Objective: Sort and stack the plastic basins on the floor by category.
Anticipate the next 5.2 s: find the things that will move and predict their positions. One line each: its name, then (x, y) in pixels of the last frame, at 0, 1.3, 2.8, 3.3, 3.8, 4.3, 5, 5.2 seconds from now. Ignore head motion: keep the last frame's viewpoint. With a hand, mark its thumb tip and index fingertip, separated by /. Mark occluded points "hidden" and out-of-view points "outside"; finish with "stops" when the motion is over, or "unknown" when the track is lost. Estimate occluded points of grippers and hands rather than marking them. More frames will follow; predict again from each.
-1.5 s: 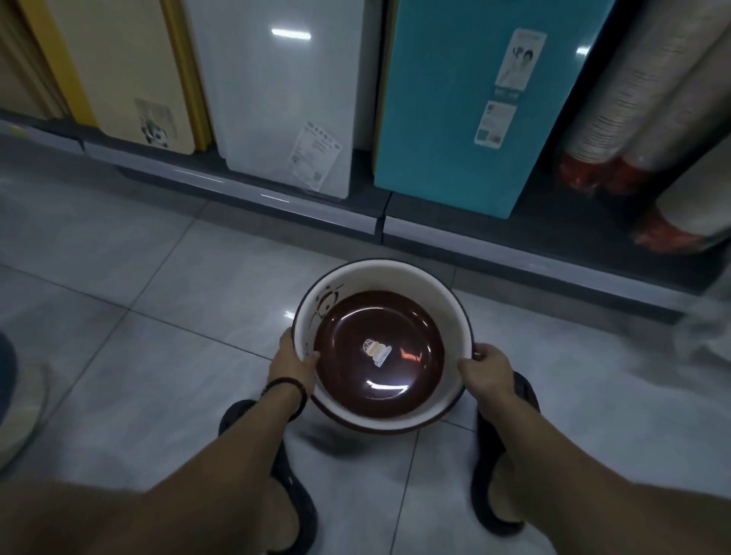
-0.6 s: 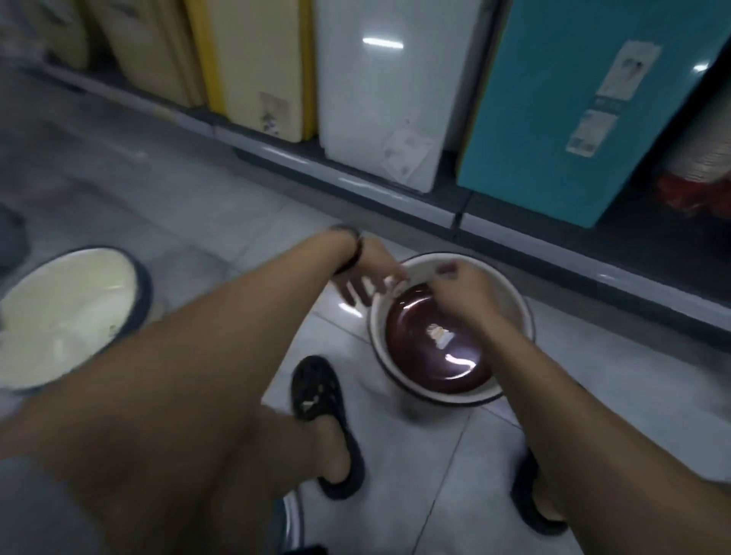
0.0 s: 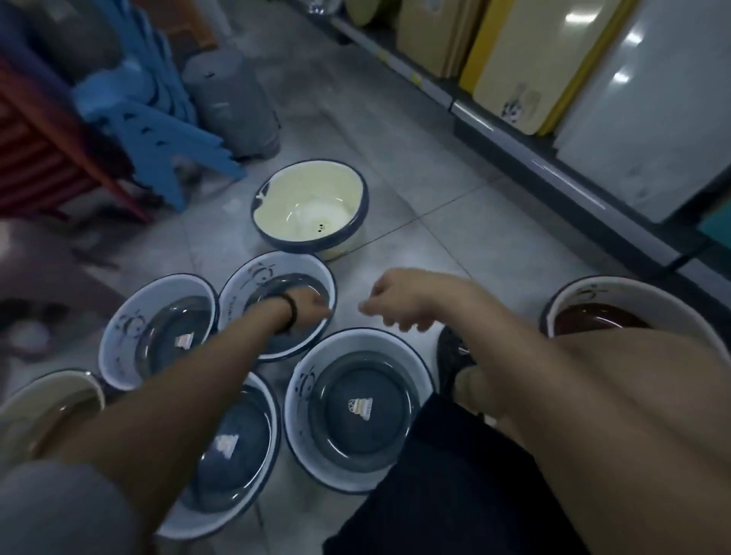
dark blue basin with white rim: (360, 409) (477, 202) (646, 348) (638, 347) (484, 284) (422, 279) stops
left hand: (330, 312)/(319, 319) (381, 186)/(373, 196) (567, 318)/(571, 296) (556, 333)/(557, 310) (432, 306)/(419, 290) (392, 316)/(360, 310) (301, 240)/(288, 249) (296, 257)/(287, 263)
right hand: (359, 307)/(377, 317) (587, 189)/(619, 202) (675, 425)/(681, 425) (674, 422)/(684, 423) (532, 331)/(531, 328) (478, 307)/(474, 303) (350, 285)/(354, 287) (331, 309)/(333, 314)

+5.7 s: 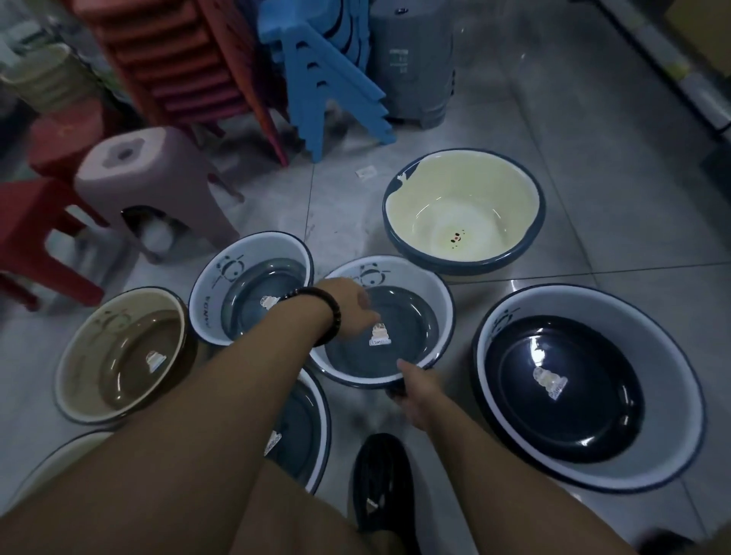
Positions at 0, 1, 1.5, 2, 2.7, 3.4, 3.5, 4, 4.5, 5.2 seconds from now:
dark blue basin with white rim: (383, 322) (540, 327) (580, 373) (574, 376) (570, 383) stops
dark blue basin with white rim: (289, 433) (289, 433) (289, 433) (289, 433) (289, 433) (246, 442) (253, 440) (368, 349) (540, 280) (575, 369)
left hand: (378, 311)/(366, 310) (441, 303)/(438, 298) (520, 339)/(505, 344) (534, 364)/(528, 369) (461, 282)/(455, 282) (232, 383)/(242, 379) (243, 369)/(246, 365) (281, 326)/(245, 298) (454, 297)/(438, 281) (521, 371)/(518, 377)
right hand: (393, 365)/(397, 365) (680, 382)/(707, 346) (727, 444)/(724, 414) (705, 448)/(709, 428) (407, 373)/(410, 381) (290, 430)/(299, 436) (300, 404)/(305, 416) (463, 311)/(460, 330) (661, 350)/(675, 330) (716, 426)/(726, 427)

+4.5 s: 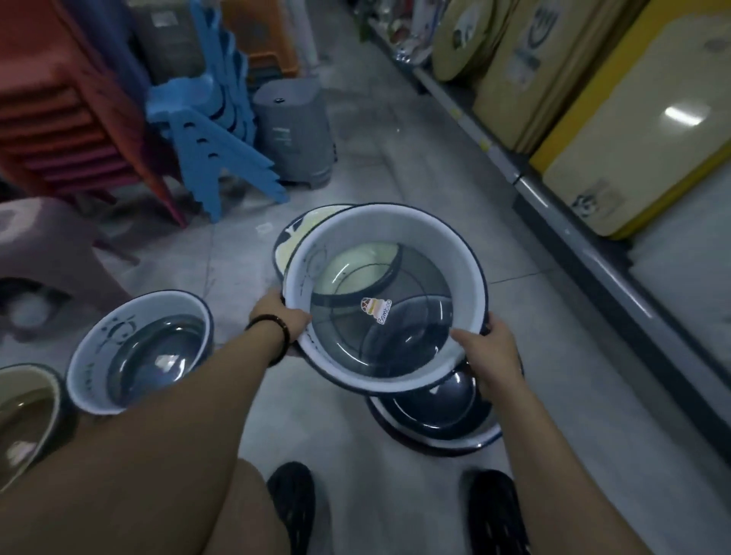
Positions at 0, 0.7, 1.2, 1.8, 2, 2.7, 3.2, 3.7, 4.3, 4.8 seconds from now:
dark blue basin with white rim: (385, 299) (439, 368) (431, 377) (450, 378) (450, 378) (450, 378) (450, 378) (450, 378) hidden hidden
dark blue basin with white rim: (140, 351) (140, 351) (140, 351) (140, 351) (140, 351) (146, 350) (223, 332) (387, 322) (450, 363) (444, 368)
left hand: (309, 318)/(298, 308) (380, 373)/(379, 379) (399, 366)/(378, 371) (332, 331)/(314, 314) (194, 349)/(177, 341) (84, 387)/(79, 396) (126, 374)/(98, 378) (300, 329)/(287, 311) (376, 339)/(378, 320) (374, 339)/(374, 326)
right hand: (455, 333)/(463, 319) (513, 386)/(520, 385) (523, 396)/(527, 386) (368, 351)/(378, 343) (273, 378)/(281, 380) (154, 370)/(167, 373) (276, 329)/(279, 327) (474, 334)/(470, 332) (526, 392)/(528, 380) (517, 409)/(516, 416)

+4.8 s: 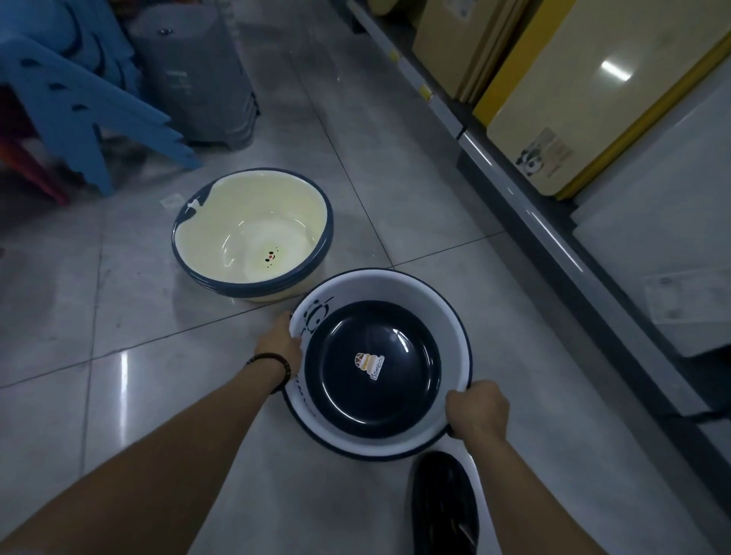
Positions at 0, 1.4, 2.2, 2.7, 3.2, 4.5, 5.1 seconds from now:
dark blue basin with white rim: (377, 364) hidden hidden (360, 428) (360, 428) hidden hidden
brown basin with beige rim: hidden outside outside outside (364, 284) (378, 344) (378, 344)
left hand: (296, 336)/(296, 320) outside outside outside (223, 326)/(215, 299) (205, 374)/(205, 364) outside
right hand: (456, 402)/(455, 410) outside outside outside (472, 329)/(487, 316) (373, 342)/(406, 328) outside

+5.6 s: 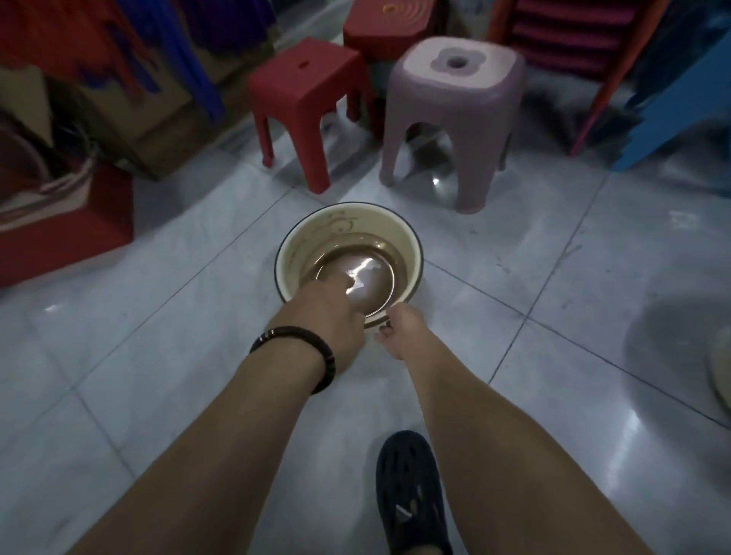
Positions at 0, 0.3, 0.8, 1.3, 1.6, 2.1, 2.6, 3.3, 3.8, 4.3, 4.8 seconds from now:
brown basin with beige rim: (348, 264) (364, 279) (542, 329) outside outside outside outside outside stops
left hand: (354, 307)/(353, 278) (378, 305)/(369, 279) (492, 329)/(423, 290) outside outside outside outside unknown
right hand: (386, 315)/(383, 310) (397, 301)/(400, 301) outside unknown

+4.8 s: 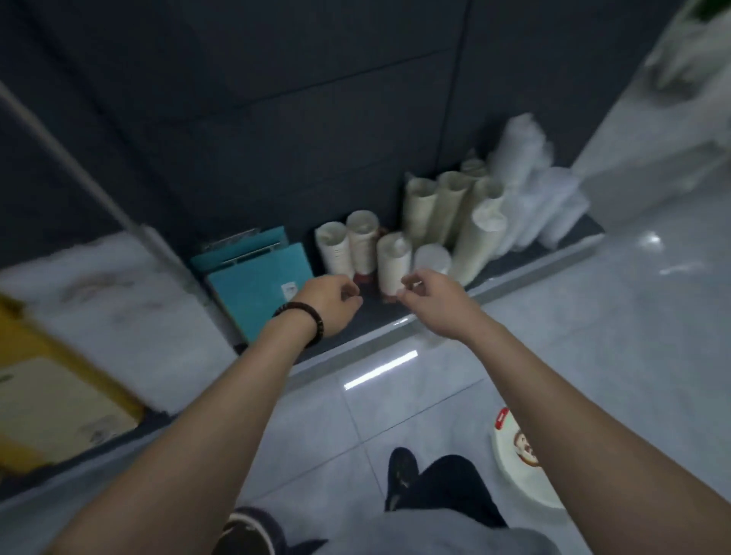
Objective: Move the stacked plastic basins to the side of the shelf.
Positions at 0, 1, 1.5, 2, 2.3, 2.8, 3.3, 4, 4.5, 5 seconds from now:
white basin with red handles: (528, 455) (528, 455) (525, 455) (513, 456) (534, 457) (647, 521) outside outside outside outside
left hand: (361, 298)/(359, 294) (585, 352)/(580, 353) (526, 412)/(510, 407) (510, 414)/(511, 415) (547, 399)/(548, 403) outside/(724, 448) outside outside outside outside
right hand: (398, 291)/(403, 284) (691, 470)/(684, 474) (605, 472)/(611, 485) (599, 475)/(587, 478) (630, 501)/(617, 505) outside outside outside outside outside

